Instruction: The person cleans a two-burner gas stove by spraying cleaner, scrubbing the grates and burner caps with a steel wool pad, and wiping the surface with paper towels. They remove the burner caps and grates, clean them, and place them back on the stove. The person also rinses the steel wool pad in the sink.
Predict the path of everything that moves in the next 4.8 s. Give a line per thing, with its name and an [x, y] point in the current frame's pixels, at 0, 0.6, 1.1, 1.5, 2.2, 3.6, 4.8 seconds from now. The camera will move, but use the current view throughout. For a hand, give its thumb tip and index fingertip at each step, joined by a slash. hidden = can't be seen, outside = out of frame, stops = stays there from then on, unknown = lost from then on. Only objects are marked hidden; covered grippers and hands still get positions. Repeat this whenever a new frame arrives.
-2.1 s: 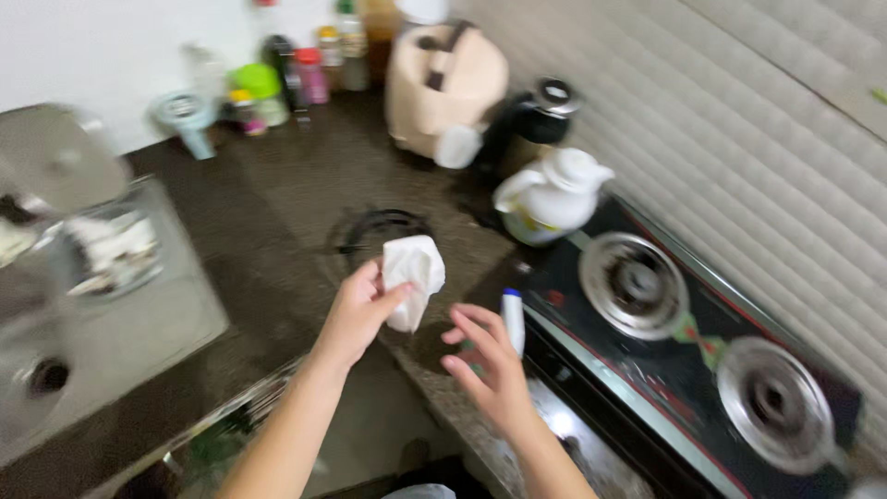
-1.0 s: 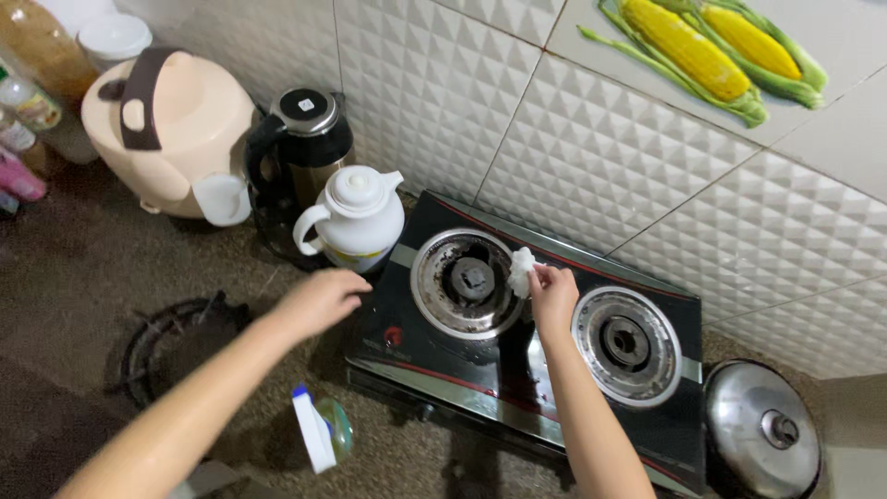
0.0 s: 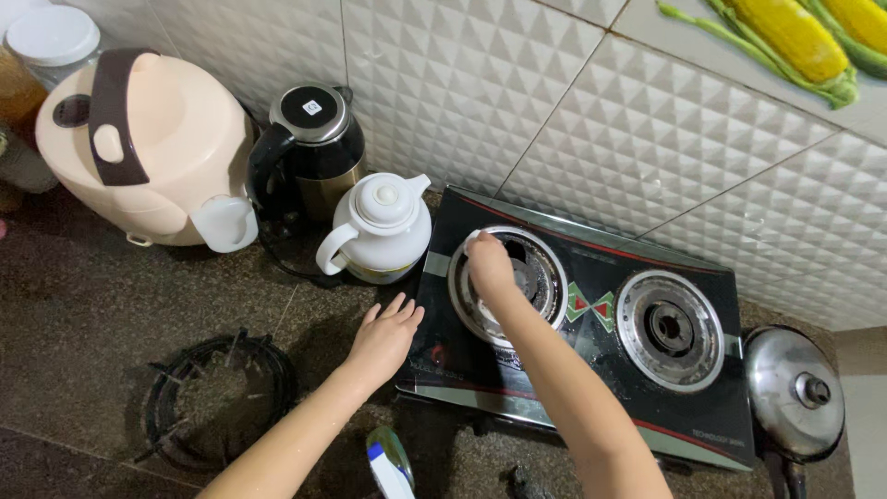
white paper tissue: [473, 241] [504, 320] [564, 303] [549, 310] [550, 312] [277, 354] [276, 340]
small torn tissue scrap: hidden hidden hidden hidden hidden [177, 338] [94, 382]
left hand: [407, 332]/[417, 309] [406, 332]/[417, 305] [426, 318]/[425, 309] [503, 253]/[506, 246] [506, 253]/[508, 254] [50, 451]/[63, 431] [75, 398]/[75, 374]
right hand: [480, 252]/[475, 251] [510, 328]/[505, 327] [565, 300]/[568, 297] [548, 328]/[548, 322] [549, 328]/[550, 324] [305, 337]/[298, 348] [296, 321]/[273, 315]

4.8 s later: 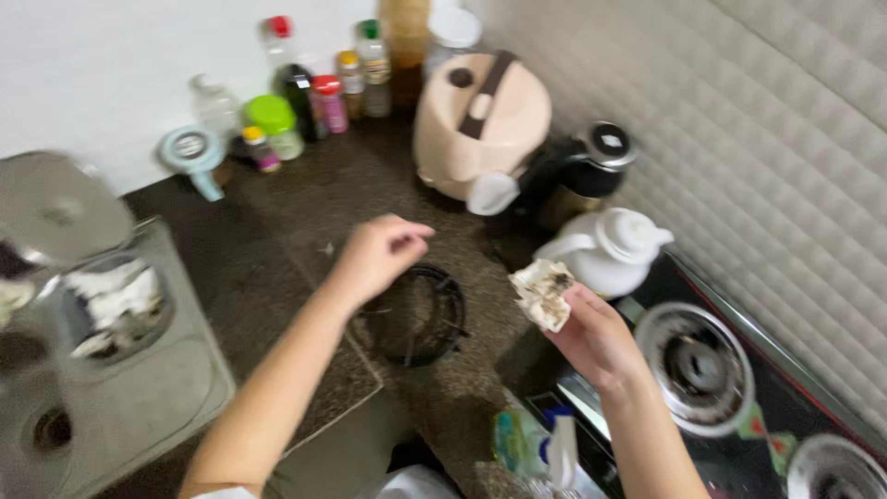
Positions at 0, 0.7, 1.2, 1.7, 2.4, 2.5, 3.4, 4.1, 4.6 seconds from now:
white paper tissue: [542, 292] [649, 343] [777, 390] [754, 387] hidden hidden [691, 323] [739, 378] [722, 435]
left hand: [419, 249]/[424, 236] [635, 353]/[637, 340] [597, 378]/[613, 352] [574, 374]/[597, 362] [569, 376]/[596, 363] [568, 375]/[596, 364] [565, 378]/[592, 371] stops
right hand: [571, 288]/[547, 275] [659, 377]/[657, 364] [768, 409]/[782, 401] [746, 405]/[747, 403] [682, 431]/[677, 433] [668, 421]/[664, 422] [687, 337]/[686, 336] [740, 390]/[738, 385] [708, 445]/[711, 445]

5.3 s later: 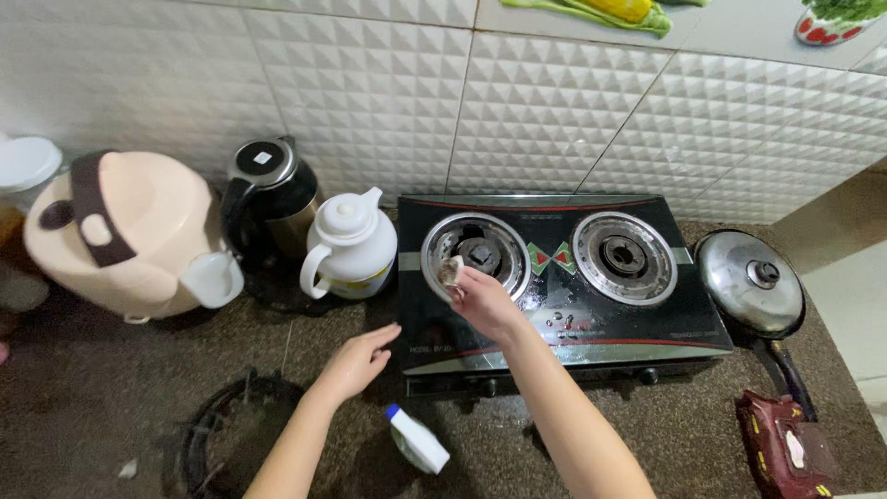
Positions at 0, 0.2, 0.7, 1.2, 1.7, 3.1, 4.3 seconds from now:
white paper tissue: [452, 273] [439, 308] outside hidden hidden hidden hidden
left hand: [389, 354]/[399, 326] [366, 363]/[370, 332] outside outside unknown
right hand: [455, 275]/[450, 279] [445, 309]/[438, 308] outside outside unknown

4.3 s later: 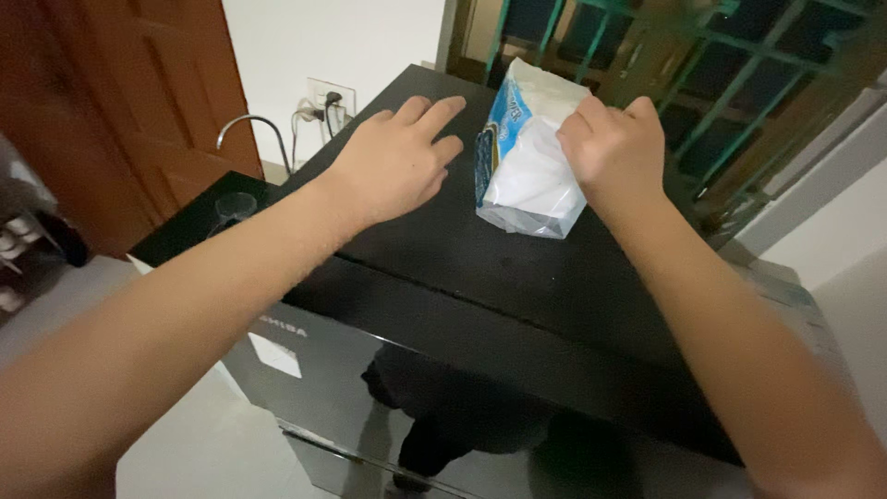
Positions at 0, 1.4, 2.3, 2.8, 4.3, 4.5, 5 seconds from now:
white paper tissue: [543, 159] [218, 348] [338, 205] [449, 156] [413, 166] [340, 252] outside
white paper tissue: hidden hidden hidden [529, 122] [536, 90] [411, 133] [205, 415]
left hand: [437, 175]/[449, 146] [190, 367]/[178, 350] [319, 189]/[309, 159] [441, 134]/[438, 104] [393, 124]/[392, 125] [318, 172]/[339, 195] [160, 454]/[166, 446]
right hand: [570, 137]/[575, 143] [224, 304]/[212, 304] [502, 139]/[498, 124] [558, 124]/[550, 127] [561, 51]/[558, 52] [432, 91]/[431, 92] [220, 360]/[194, 352]

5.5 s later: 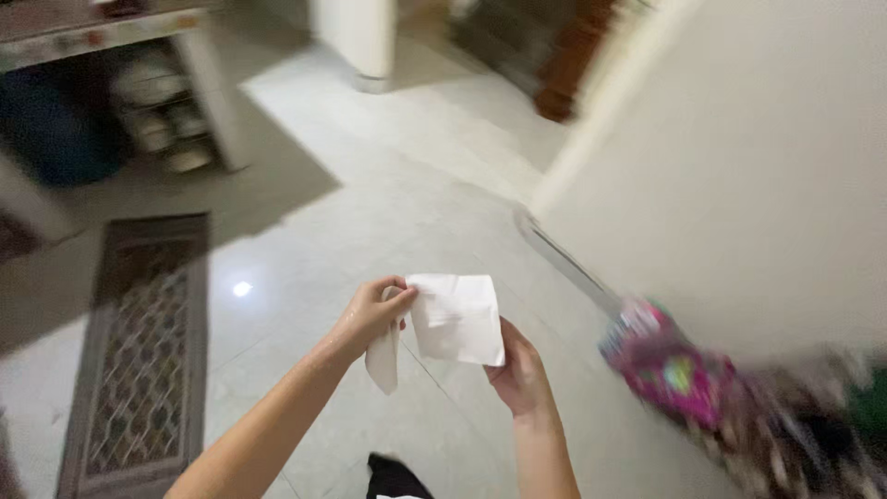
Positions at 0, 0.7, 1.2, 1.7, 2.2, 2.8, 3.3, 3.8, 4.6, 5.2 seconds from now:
white paper tissue: [384, 349] [161, 221] [116, 117] outside outside outside outside outside outside outside
white paper tissue: [456, 317] [270, 199] [274, 94] outside outside outside outside outside outside outside
left hand: [417, 291]/[416, 299] [170, 173]/[184, 174] [101, 90]/[91, 83] outside outside outside outside outside outside outside
right hand: [514, 328]/[483, 313] [295, 192]/[284, 195] [283, 93]/[279, 92] [158, 1]/[154, 9] outside outside outside outside outside outside

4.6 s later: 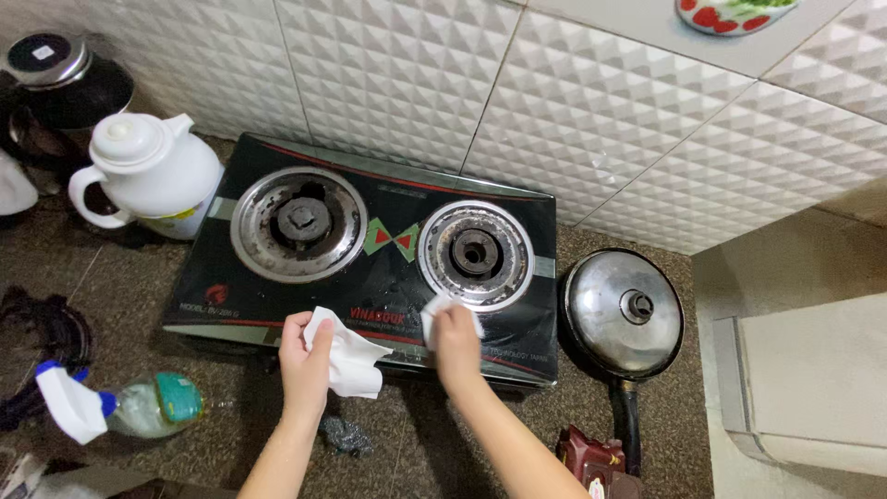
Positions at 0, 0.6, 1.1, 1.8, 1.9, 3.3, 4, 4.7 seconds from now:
white paper tissue: [349, 356] [326, 371] [354, 374] [337, 373] [331, 373] [352, 352] [309, 388] [340, 384]
white paper tissue: [445, 317] [424, 324] [512, 341] [462, 336] [427, 329] [518, 305] [463, 199] [478, 321]
left hand: [326, 323]/[322, 320] [301, 337]/[295, 331] [333, 337]/[330, 334] [315, 340]/[310, 337] [307, 339]/[301, 335] [331, 316]/[328, 314] [278, 356]/[276, 354] [313, 350]/[309, 345]
right hand: [441, 322]/[443, 319] [439, 304]/[421, 300] [522, 338]/[526, 334] [467, 360]/[466, 337] [441, 351]/[434, 329] [521, 315]/[525, 322] [466, 206]/[468, 208] [487, 329]/[488, 325]

